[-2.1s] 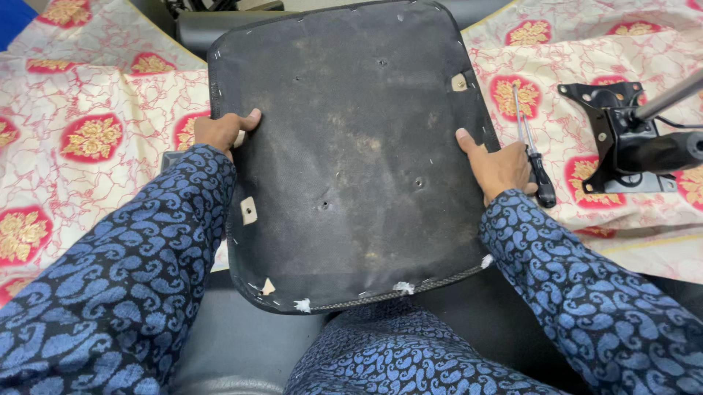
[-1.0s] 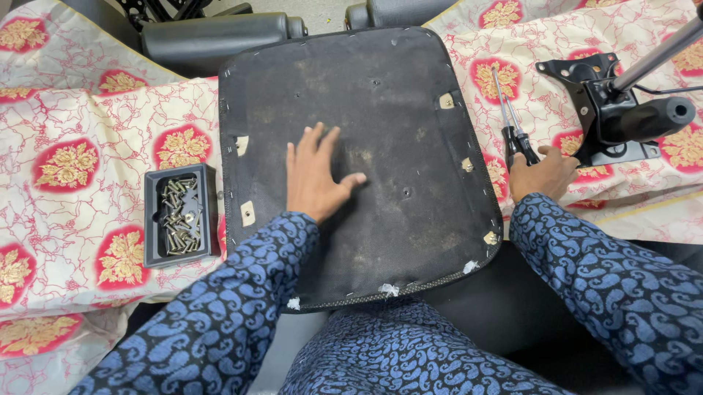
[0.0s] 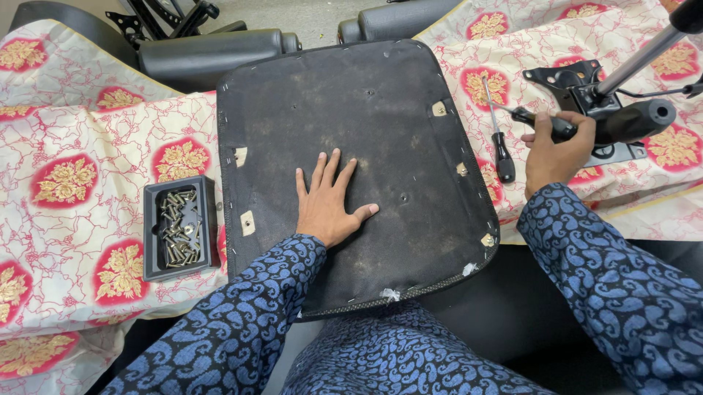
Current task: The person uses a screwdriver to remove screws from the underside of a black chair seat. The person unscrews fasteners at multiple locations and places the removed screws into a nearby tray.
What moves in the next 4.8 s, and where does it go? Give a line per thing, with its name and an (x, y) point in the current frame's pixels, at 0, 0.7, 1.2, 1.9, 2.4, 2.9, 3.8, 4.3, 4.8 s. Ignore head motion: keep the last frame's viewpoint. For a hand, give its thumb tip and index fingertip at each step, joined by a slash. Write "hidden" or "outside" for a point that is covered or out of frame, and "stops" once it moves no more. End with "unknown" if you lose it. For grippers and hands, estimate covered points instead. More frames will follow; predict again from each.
large black-handled screwdriver: (529, 118) (491, 81) (479, 64) (472, 58) (464, 35) (457, 26) (475, 60) (479, 52) (484, 33)
left hand: (379, 210)/(352, 162) (377, 203)/(352, 158) (376, 198)/(350, 156) (376, 200)/(350, 157) (371, 197)/(345, 154) (368, 198)/(342, 155) (368, 200)/(341, 161) (366, 201)/(339, 161) (359, 195)/(332, 154)
right hand: (542, 114)/(559, 116) (489, 68)/(530, 36) (474, 55)/(505, 22) (467, 60)/(500, 30) (473, 53)/(505, 20) (469, 52)/(503, 22) (486, 73)/(519, 48) (477, 51)/(500, 21) (498, 16)/outside

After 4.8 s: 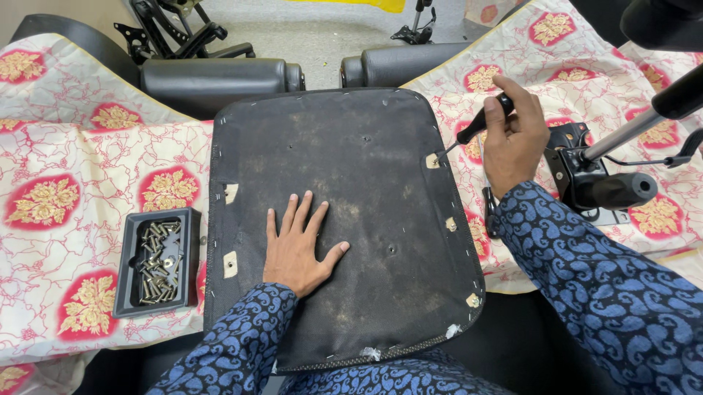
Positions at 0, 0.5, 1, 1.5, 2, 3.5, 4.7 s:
large black-handled screwdriver: (476, 126) (470, 121) (459, 118) (464, 121) (460, 118) (469, 118) (469, 118)
right hand: (488, 97)/(495, 77) (485, 96)/(490, 79) (472, 89)/(474, 71) (485, 89)/(492, 69) (466, 79)/(476, 67) (489, 77)/(496, 66) (494, 82)/(497, 62)

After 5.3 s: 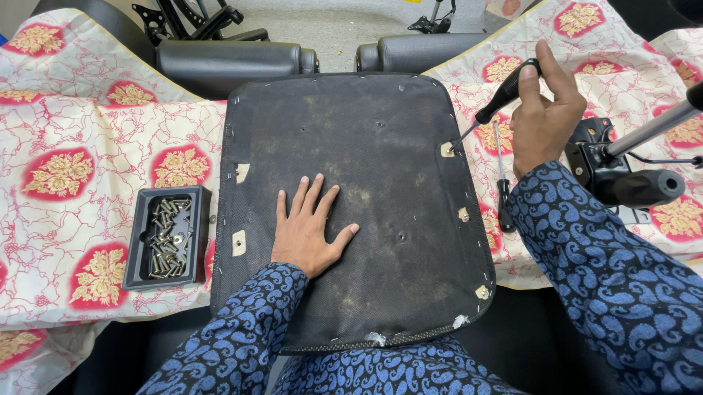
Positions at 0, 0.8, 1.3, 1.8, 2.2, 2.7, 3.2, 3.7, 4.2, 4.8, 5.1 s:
right hand: (527, 74)/(536, 48) (526, 71)/(522, 63) (531, 76)/(527, 57) (515, 77)/(519, 51) (511, 70)/(518, 53) (514, 66)/(521, 58) (529, 66)/(520, 56) (547, 73)/(529, 58) (566, 66)/(556, 61) (566, 59)/(544, 74) (582, 63)/(537, 73)

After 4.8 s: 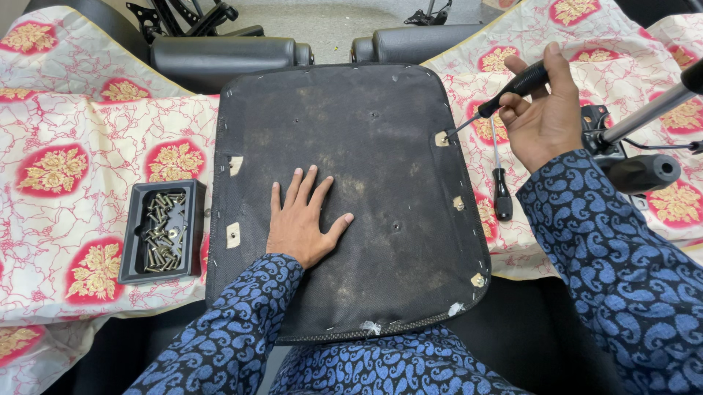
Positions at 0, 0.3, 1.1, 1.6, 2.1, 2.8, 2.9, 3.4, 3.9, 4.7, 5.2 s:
large black-handled screwdriver: (500, 98) (499, 99) (505, 100) (495, 102) (496, 97) (493, 96) (496, 95) (493, 97) (497, 94) (484, 95) (484, 96)
right hand: (558, 45)/(536, 60) (573, 47)/(529, 60) (582, 54)/(529, 63) (554, 51)/(523, 66) (577, 22)/(536, 59) (564, 13)/(534, 52) (582, 20)/(533, 59) (564, 14)/(531, 59) (575, 16)/(532, 53) (499, 39)/(513, 57) (488, 63)/(496, 53)

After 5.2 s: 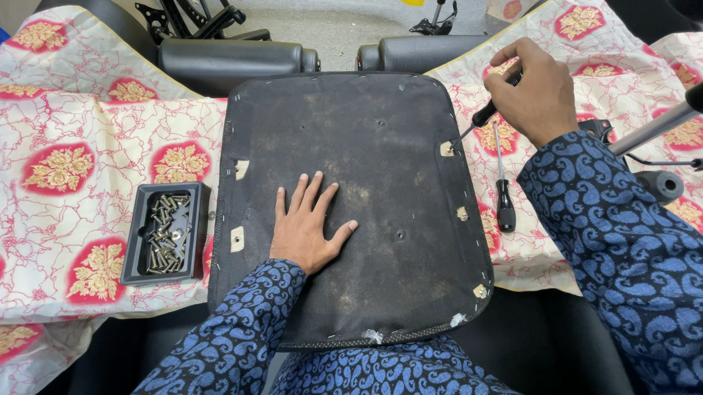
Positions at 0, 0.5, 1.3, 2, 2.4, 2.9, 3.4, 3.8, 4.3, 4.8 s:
left hand: (354, 225)/(333, 184) (401, 188)/(399, 166) (450, 176)/(454, 139) (446, 187)/(452, 141) (445, 189)/(452, 149) (438, 191)/(443, 147) (391, 184)/(378, 181) (395, 186)/(378, 183) (395, 187)/(379, 184) (432, 184)/(434, 167)
right hand: (495, 76)/(503, 66) (503, 76)/(515, 62) (496, 70)/(508, 61) (501, 66)/(504, 60) (510, 67)/(507, 56) (499, 68)/(507, 62) (510, 69)/(524, 75) (511, 77)/(518, 71) (509, 75)/(521, 64) (516, 69)/(521, 53)

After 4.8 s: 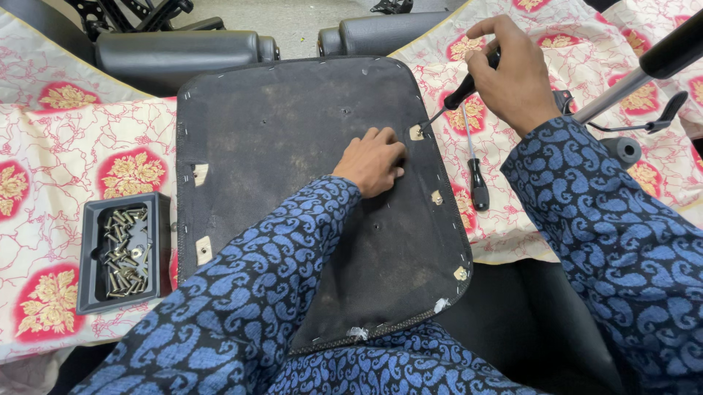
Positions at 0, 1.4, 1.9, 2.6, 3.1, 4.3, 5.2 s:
left hand: (400, 175)/(401, 157) (415, 197)/(430, 151) unknown
right hand: (472, 54)/(476, 37) (474, 55)/(482, 43) (467, 57)/(477, 44) (467, 45)/(468, 50) (468, 61)/(472, 50) (472, 56)/(476, 52) (484, 47)/(479, 31)

